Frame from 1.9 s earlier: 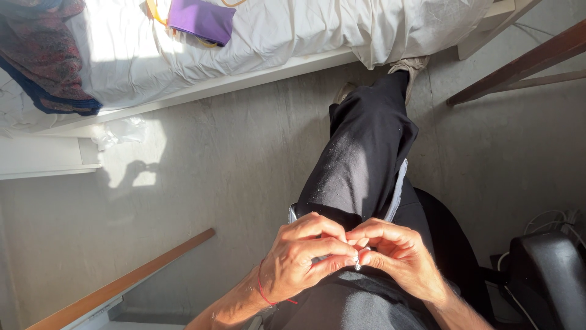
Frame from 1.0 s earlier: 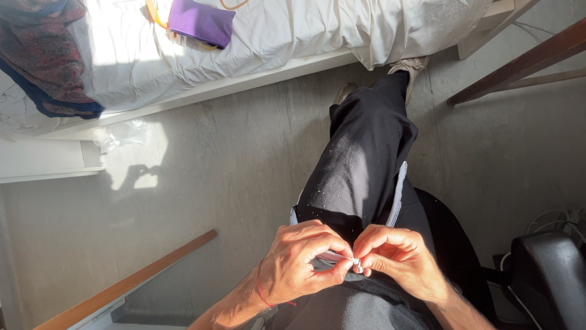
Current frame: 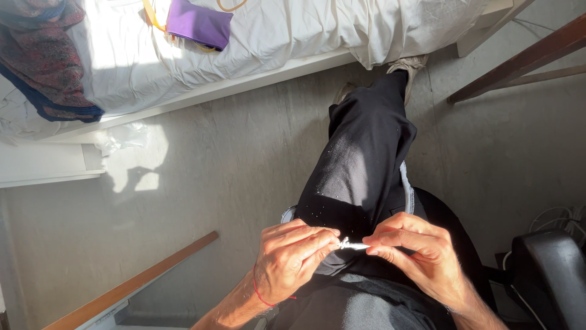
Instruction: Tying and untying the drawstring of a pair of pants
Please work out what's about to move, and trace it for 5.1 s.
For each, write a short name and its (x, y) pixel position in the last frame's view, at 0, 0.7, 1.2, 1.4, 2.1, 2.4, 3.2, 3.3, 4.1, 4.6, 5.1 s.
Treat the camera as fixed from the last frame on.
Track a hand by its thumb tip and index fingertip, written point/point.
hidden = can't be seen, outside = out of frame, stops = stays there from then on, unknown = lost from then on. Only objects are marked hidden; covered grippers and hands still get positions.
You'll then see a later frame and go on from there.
white fabric drawstring: (348, 245) (346, 234) (347, 226) (340, 225) (327, 218) (324, 216) (362, 215) (367, 215) (359, 197) (354, 198) (362, 198)
left hand: (337, 241)/(336, 238) (312, 233)/(308, 238) (282, 224)/(284, 231) (275, 221)/(277, 228) (229, 212)/(232, 221) (225, 208)/(226, 214) (350, 198)/(345, 220) (361, 182)/(336, 213) (348, 160)/(332, 191) (344, 157)/(330, 187) (351, 163)/(339, 189)
right hand: (371, 255)/(365, 246) (377, 238)/(362, 223) (406, 227)/(398, 220) (400, 237)/(390, 227) (443, 228)/(438, 225) (450, 231)/(446, 229) (365, 224)/(367, 217) (360, 221)/(363, 210) (376, 223)/(374, 213) (408, 233)/(394, 218) (361, 217)/(367, 213)

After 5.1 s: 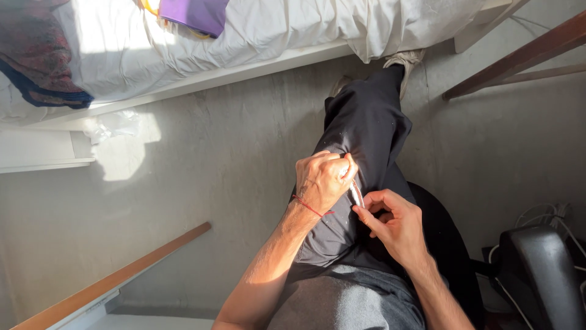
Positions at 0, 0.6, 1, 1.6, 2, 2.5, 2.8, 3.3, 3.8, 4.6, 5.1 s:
white fabric drawstring: (357, 192) (378, 185) (365, 200) (357, 211) (360, 212) (358, 216) (356, 209) (357, 211) (364, 201) (349, 198) (360, 200)
left hand: (347, 158)/(335, 183) (377, 186)/(377, 181) (366, 189)/(363, 201) (363, 190)/(357, 205) (364, 190)/(360, 201) (369, 193)/(356, 207) (361, 188)/(355, 204) (364, 190)/(351, 205) (365, 199)/(343, 209) (377, 206)/(372, 205) (382, 214)/(377, 194)
right hand: (355, 212)/(362, 207) (378, 190)/(380, 189) (376, 187)/(381, 186) (367, 185)/(374, 191) (369, 183)/(375, 191) (391, 179)/(390, 191) (375, 188)/(380, 194) (372, 181)/(376, 192) (382, 192)/(385, 199) (391, 195)/(385, 200) (387, 198)/(382, 193)

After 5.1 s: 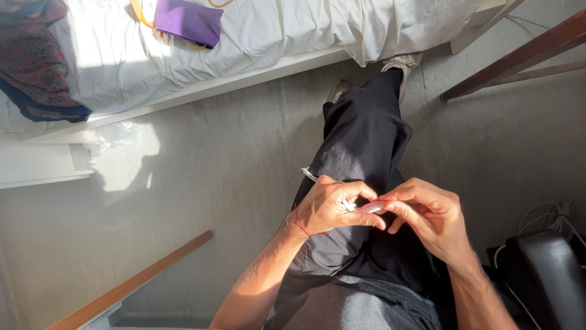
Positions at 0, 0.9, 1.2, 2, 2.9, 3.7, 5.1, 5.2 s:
white fabric drawstring: (359, 208) (412, 188) (351, 187) (335, 191) (351, 219) (351, 215) (364, 235) (368, 240)
left hand: (382, 223)/(376, 202) (303, 184)/(306, 183) (308, 186)/(307, 187) (311, 197)/(309, 184) (359, 227)/(351, 222) (356, 219)/(349, 219) (358, 234)/(352, 233) (364, 239)/(358, 237)
right hand: (387, 206)/(382, 201) outside/(573, 193) (421, 197)/(424, 168) (379, 207)/(372, 208) (361, 230)/(361, 218) (361, 226)/(363, 217) (372, 242)/(367, 237) (377, 245)/(372, 241)

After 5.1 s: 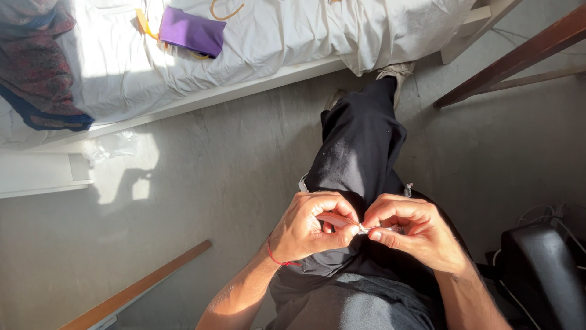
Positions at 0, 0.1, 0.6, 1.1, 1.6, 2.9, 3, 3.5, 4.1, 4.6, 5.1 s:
white fabric drawstring: (363, 229) (367, 233) (372, 244) (365, 240) (370, 243) (368, 224) (368, 225) (358, 210) (345, 227) (347, 230) (351, 259)
left hand: (357, 227)/(352, 228) (363, 232)/(358, 231) (371, 242)/(374, 238) (368, 248)/(359, 225) (362, 243)/(356, 241) (347, 221)/(339, 229) (349, 223)/(341, 227) (311, 210)/(305, 217) (310, 222)/(304, 222) (342, 237)/(339, 224) (342, 259)/(345, 246)
right hand: (370, 236)/(366, 232) (375, 238)/(371, 235) (368, 245)/(366, 232) (367, 244)/(361, 234) (374, 246)/(371, 243) (393, 227)/(383, 227) (389, 231)/(380, 231) (415, 217)/(408, 214) (409, 216)/(407, 186) (356, 235)/(356, 236) (353, 266)/(355, 266)

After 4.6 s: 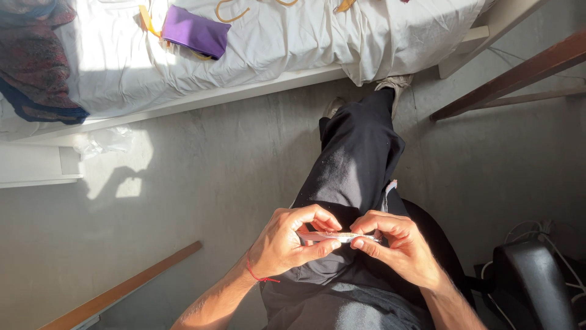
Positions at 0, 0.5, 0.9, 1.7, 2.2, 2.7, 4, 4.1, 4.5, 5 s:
white fabric drawstring: (344, 237) (346, 266) (351, 270) (362, 256) (363, 260) (352, 244) (339, 243) (335, 234) (321, 222) (271, 205)
left hand: (340, 243)/(336, 231) (338, 265)/(342, 253) (352, 276)/(348, 258) (356, 259)/(354, 253) (361, 262)/(359, 260) (339, 247)/(329, 254) (333, 239)/(333, 238) (328, 233)/(326, 232) (281, 209)/(285, 219) (193, 171)/(184, 185)
right hand: (353, 243)/(352, 243) (348, 273)/(350, 273) (349, 278)/(349, 256) (378, 262)/(370, 260) (363, 266)/(365, 254) (367, 250)/(363, 252) (337, 244)/(339, 259) (340, 242)/(340, 257) (359, 240)/(354, 250) (375, 243)/(360, 248)

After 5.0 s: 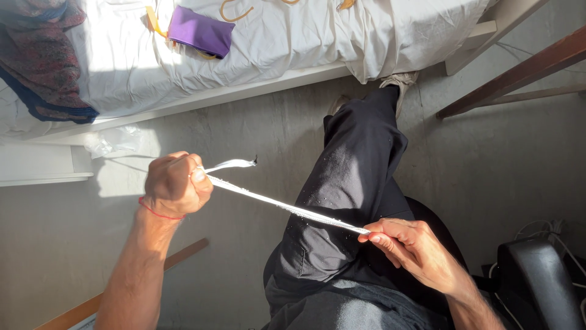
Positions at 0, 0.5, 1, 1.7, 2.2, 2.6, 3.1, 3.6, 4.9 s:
white fabric drawstring: (271, 202) (256, 198) (253, 199) (355, 216) (344, 248) (343, 263) (343, 266) (331, 273) (321, 287)
left hand: (194, 168)/(186, 182) (165, 154)/(163, 154) (157, 149)/(153, 152) (362, 230)/(350, 216) (352, 210)/(351, 229) (357, 218)/(347, 240) (362, 225)/(352, 245) (358, 236)/(337, 243) (360, 235)/(334, 254)
right hand: (375, 239)/(361, 244) (373, 239)/(345, 225) (371, 244)/(348, 227) (361, 222)/(373, 208) (377, 219)/(384, 215) (367, 217)/(373, 216) (383, 213)/(380, 218) (390, 217)/(383, 224) (374, 230)/(376, 229)

